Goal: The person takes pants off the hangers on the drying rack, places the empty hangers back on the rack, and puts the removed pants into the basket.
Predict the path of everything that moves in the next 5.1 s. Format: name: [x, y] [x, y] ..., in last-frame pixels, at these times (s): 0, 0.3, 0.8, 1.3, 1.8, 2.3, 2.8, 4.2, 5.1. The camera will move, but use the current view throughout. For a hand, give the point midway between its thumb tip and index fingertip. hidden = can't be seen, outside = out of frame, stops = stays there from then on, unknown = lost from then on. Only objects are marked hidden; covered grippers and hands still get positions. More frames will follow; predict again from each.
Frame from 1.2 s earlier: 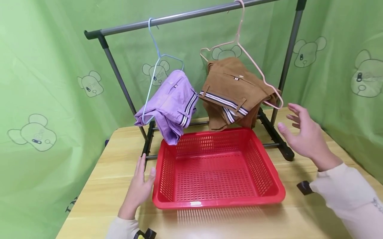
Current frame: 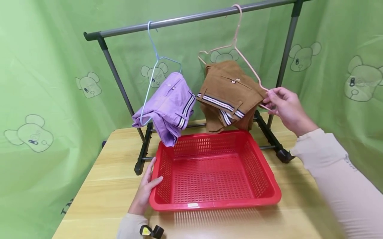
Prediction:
right hand: [274, 94] [271, 90] [265, 88] [266, 88] [266, 88] [265, 89] [265, 88] [262, 88] [261, 84]

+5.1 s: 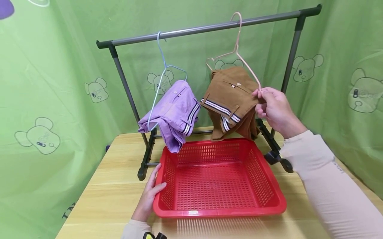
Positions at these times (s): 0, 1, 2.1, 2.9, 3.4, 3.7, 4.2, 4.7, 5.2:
pink clothes hanger: [236, 52] [236, 49] [238, 47] [240, 49] [240, 50] [242, 51] [238, 56] [233, 59] [234, 62]
brown pants with striped waistband: [230, 102] [229, 102] [231, 101] [231, 104] [232, 106] [232, 107] [230, 112] [228, 114] [229, 116]
right hand: [264, 93] [267, 91] [269, 91] [272, 95] [275, 98] [276, 100] [283, 104] [281, 107] [281, 110]

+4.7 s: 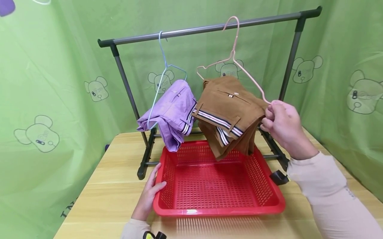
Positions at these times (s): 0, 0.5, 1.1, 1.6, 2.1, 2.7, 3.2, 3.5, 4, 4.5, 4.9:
pink clothes hanger: [233, 60] [233, 63] [235, 65] [233, 68] stops
brown pants with striped waistband: [228, 114] [229, 116] [231, 118] [230, 120] stops
left hand: [172, 171] [172, 171] [173, 170] [169, 159] [184, 154] [200, 151] [213, 148] [216, 143] [222, 140] [228, 140] [228, 143]
right hand: [280, 108] [280, 111] [282, 113] stops

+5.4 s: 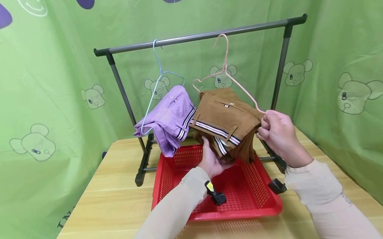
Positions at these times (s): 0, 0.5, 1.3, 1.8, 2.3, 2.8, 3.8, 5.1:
left hand: [224, 140] [224, 133] [230, 126] [233, 126] [230, 124] stops
right hand: [275, 118] [277, 118] [278, 118] [274, 119] [271, 120] [267, 121] [271, 122] [269, 124]

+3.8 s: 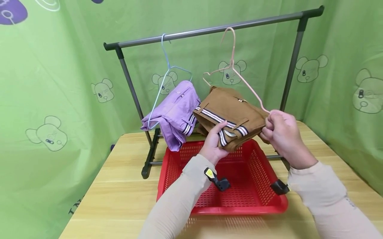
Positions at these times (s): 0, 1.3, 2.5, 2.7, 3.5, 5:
pink clothes hanger: [232, 68] [233, 71] [237, 71] [237, 71] [242, 72] [240, 73]

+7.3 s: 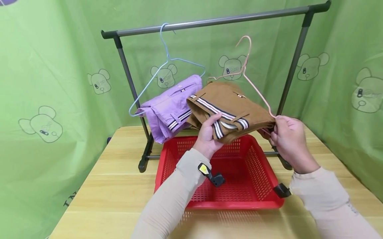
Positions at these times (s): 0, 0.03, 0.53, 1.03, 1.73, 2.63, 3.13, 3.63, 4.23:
pink clothes hanger: [244, 74] [244, 74] [245, 73] [247, 74] [248, 74] [249, 76] [250, 75] [253, 77] [254, 77]
left hand: [234, 113] [234, 113] [233, 113] [233, 113] [231, 113] [229, 114] [228, 113] stops

